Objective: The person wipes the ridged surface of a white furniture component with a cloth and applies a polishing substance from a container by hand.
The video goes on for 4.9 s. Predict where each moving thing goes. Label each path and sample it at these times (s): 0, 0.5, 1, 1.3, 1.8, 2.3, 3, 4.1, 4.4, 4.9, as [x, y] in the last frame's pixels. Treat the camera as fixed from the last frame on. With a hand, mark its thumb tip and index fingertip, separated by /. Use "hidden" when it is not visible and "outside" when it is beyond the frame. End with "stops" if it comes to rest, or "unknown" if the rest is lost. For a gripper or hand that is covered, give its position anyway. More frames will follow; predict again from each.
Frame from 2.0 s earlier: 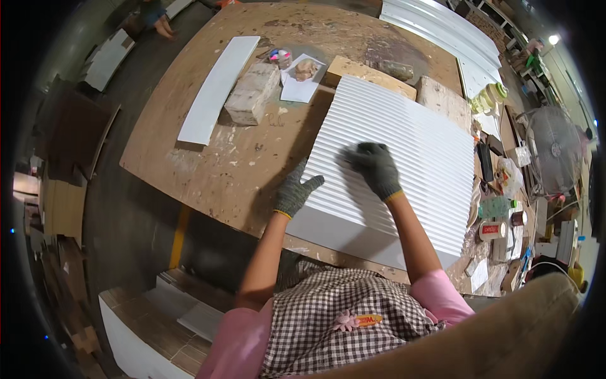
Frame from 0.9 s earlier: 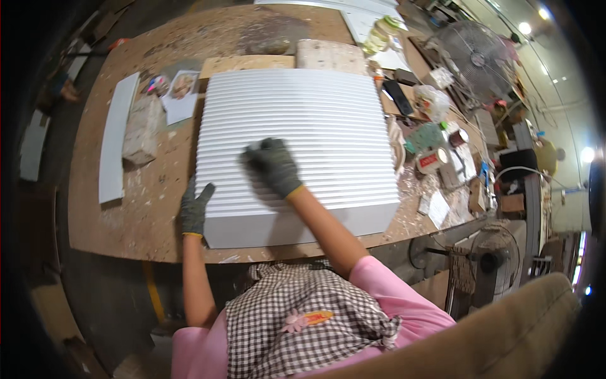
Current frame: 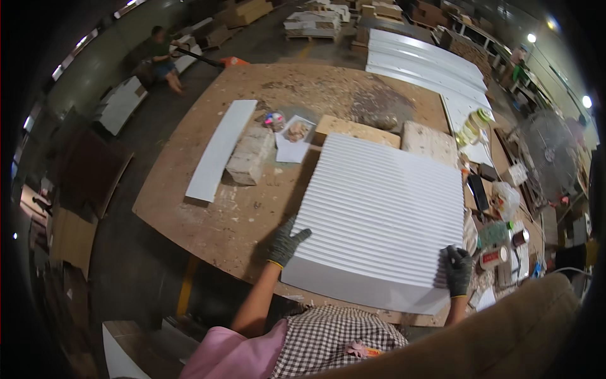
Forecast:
small gray sanding sponge: [449, 254] [331, 220] [305, 209] [432, 222] [324, 187] [402, 200] [456, 203] [349, 159] [422, 177] [373, 164]
left hand: [311, 231]/[297, 216] [305, 224]/[299, 216] [304, 224]/[301, 218] [308, 229]/[297, 219] [304, 230]/[291, 218] [312, 204]/[296, 190] [309, 204]/[295, 190] [311, 206]/[296, 191] [308, 206]/[292, 192] [326, 181]/[312, 169]
right hand: [448, 254]/[450, 247] [336, 225]/[332, 220] [313, 218]/[308, 211] [422, 217]/[422, 217] [333, 192]/[332, 186] [407, 206]/[411, 205] [450, 199]/[453, 197] [353, 162]/[352, 159] [419, 180]/[417, 176] [378, 162]/[378, 162]

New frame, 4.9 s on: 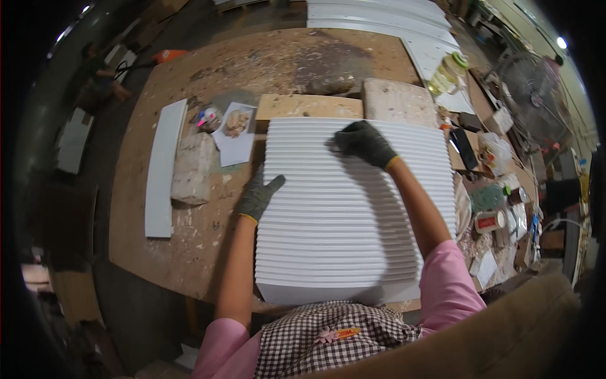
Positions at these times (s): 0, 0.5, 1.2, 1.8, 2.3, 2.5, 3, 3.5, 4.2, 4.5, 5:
small gray sanding sponge: [334, 145] [336, 131] [373, 145] [271, 144] [391, 147] [320, 143] [438, 143] [421, 145] [317, 135] [431, 129] [461, 151]
right hand: [339, 143]/[339, 141] [336, 124]/[337, 119] [381, 150]/[378, 129] [283, 146]/[282, 143] [401, 152]/[398, 143] [331, 145]/[332, 145] [440, 149]/[439, 141] [415, 142]/[422, 141] [319, 146]/[323, 133] [424, 121]/[421, 130] [452, 143]/[455, 148]

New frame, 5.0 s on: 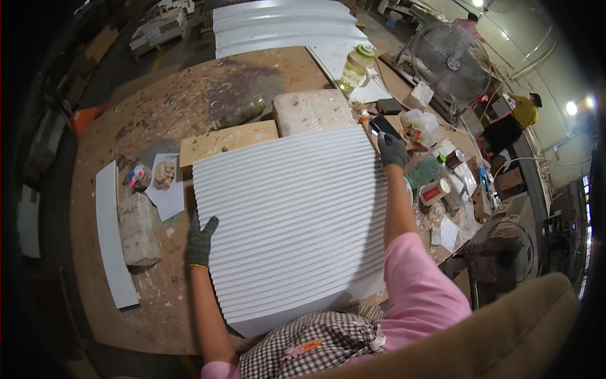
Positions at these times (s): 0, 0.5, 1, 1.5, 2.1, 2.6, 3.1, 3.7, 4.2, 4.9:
small gray sanding sponge: [383, 138] [399, 154] hidden hidden [415, 231] stops
white wiping cloth: [408, 191] [408, 191] [398, 184] [415, 228] [222, 315] [382, 252] [344, 251] [335, 197] [312, 165] [298, 186]
left hand: [215, 218]/[200, 206] [214, 216]/[199, 208] [209, 217]/[184, 202] [250, 312]/[223, 295] [259, 305]/[235, 291] [255, 311]/[236, 300] [234, 296]/[206, 287] [226, 293]/[215, 281] [234, 296]/[221, 284] [235, 296]/[222, 284]
right hand: [374, 133]/[378, 136] [397, 158]/[404, 151] [399, 189]/[405, 184] [425, 183]/[425, 169] [197, 300]/[188, 292] [385, 214]/[381, 208] [342, 231]/[341, 214] [334, 196]/[333, 180] [292, 163]/[308, 145] [274, 180]/[284, 173]

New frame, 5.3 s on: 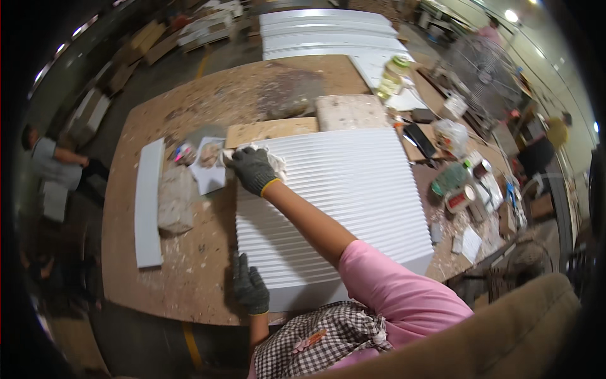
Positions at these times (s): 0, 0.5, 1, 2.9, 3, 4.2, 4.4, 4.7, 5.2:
white wiping cloth: [260, 161] [413, 151] [418, 171] [241, 222] [269, 219] [409, 173] [364, 181] [207, 210] [365, 176]
left hand: [251, 268]/[244, 255] [249, 269]/[241, 256] [248, 269]/[241, 256] [254, 262]/[232, 251] [254, 263]/[231, 251] [251, 264]/[231, 251] [254, 263]/[234, 250] stops
right hand: [238, 174]/[234, 164] [398, 144]/[402, 149] [415, 163]/[420, 165] [254, 219]/[247, 206] [276, 218]/[271, 205] [401, 176]/[407, 170] [338, 186]/[348, 169] [230, 206]/[219, 202] [374, 186]/[375, 173]

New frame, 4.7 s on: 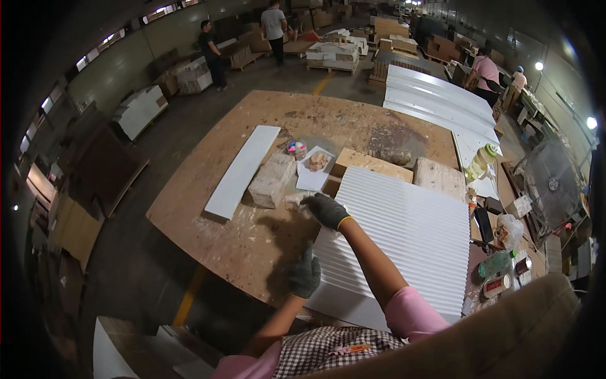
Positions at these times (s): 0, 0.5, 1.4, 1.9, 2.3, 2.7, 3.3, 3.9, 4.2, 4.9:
white wiping cloth: [299, 200] [431, 234] [457, 234] [318, 207] [422, 201] [299, 186] [475, 213] [460, 224] [468, 240] [305, 233]
right hand: [320, 207]/[312, 199] [436, 247]/[440, 236] [458, 242]/[466, 235] [336, 207]/[330, 201] [422, 209]/[430, 198] [310, 189]/[304, 183] [473, 222]/[475, 217] [450, 244]/[454, 236] [463, 245]/[466, 243] [320, 230]/[314, 220]

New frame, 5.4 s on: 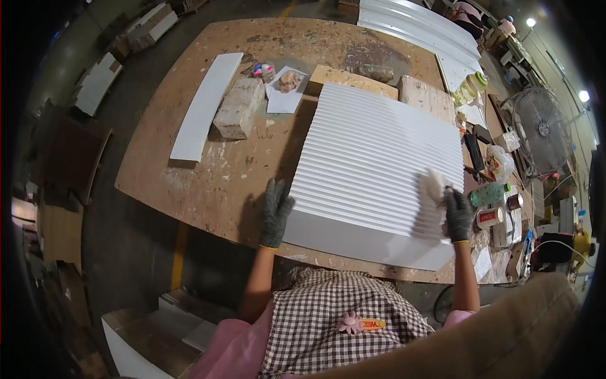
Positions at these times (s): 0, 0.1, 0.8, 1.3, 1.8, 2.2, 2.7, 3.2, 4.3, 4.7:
small gray sanding sponge: hidden hidden hidden [464, 236] [464, 236] [463, 234] [493, 209] [429, 133] [432, 118] [438, 120]
white wiping cloth: [437, 189] [403, 187] [308, 137] [334, 159] [471, 208] stops
left hand: [295, 199]/[276, 178] [303, 212]/[281, 186] [292, 200]/[285, 190] [284, 200]/[279, 192] [277, 198]/[273, 191] [278, 197]/[273, 190] [320, 195]/[316, 180] [323, 198]/[320, 186] stops
right hand: [445, 191]/[443, 188] [408, 190]/[409, 185] [302, 137]/[307, 128] [336, 178]/[331, 165] [477, 197]/[478, 191] [456, 236]/[464, 234] [479, 208]/[491, 207] [425, 141]/[428, 133] [433, 126]/[434, 125] [433, 125]/[433, 126]

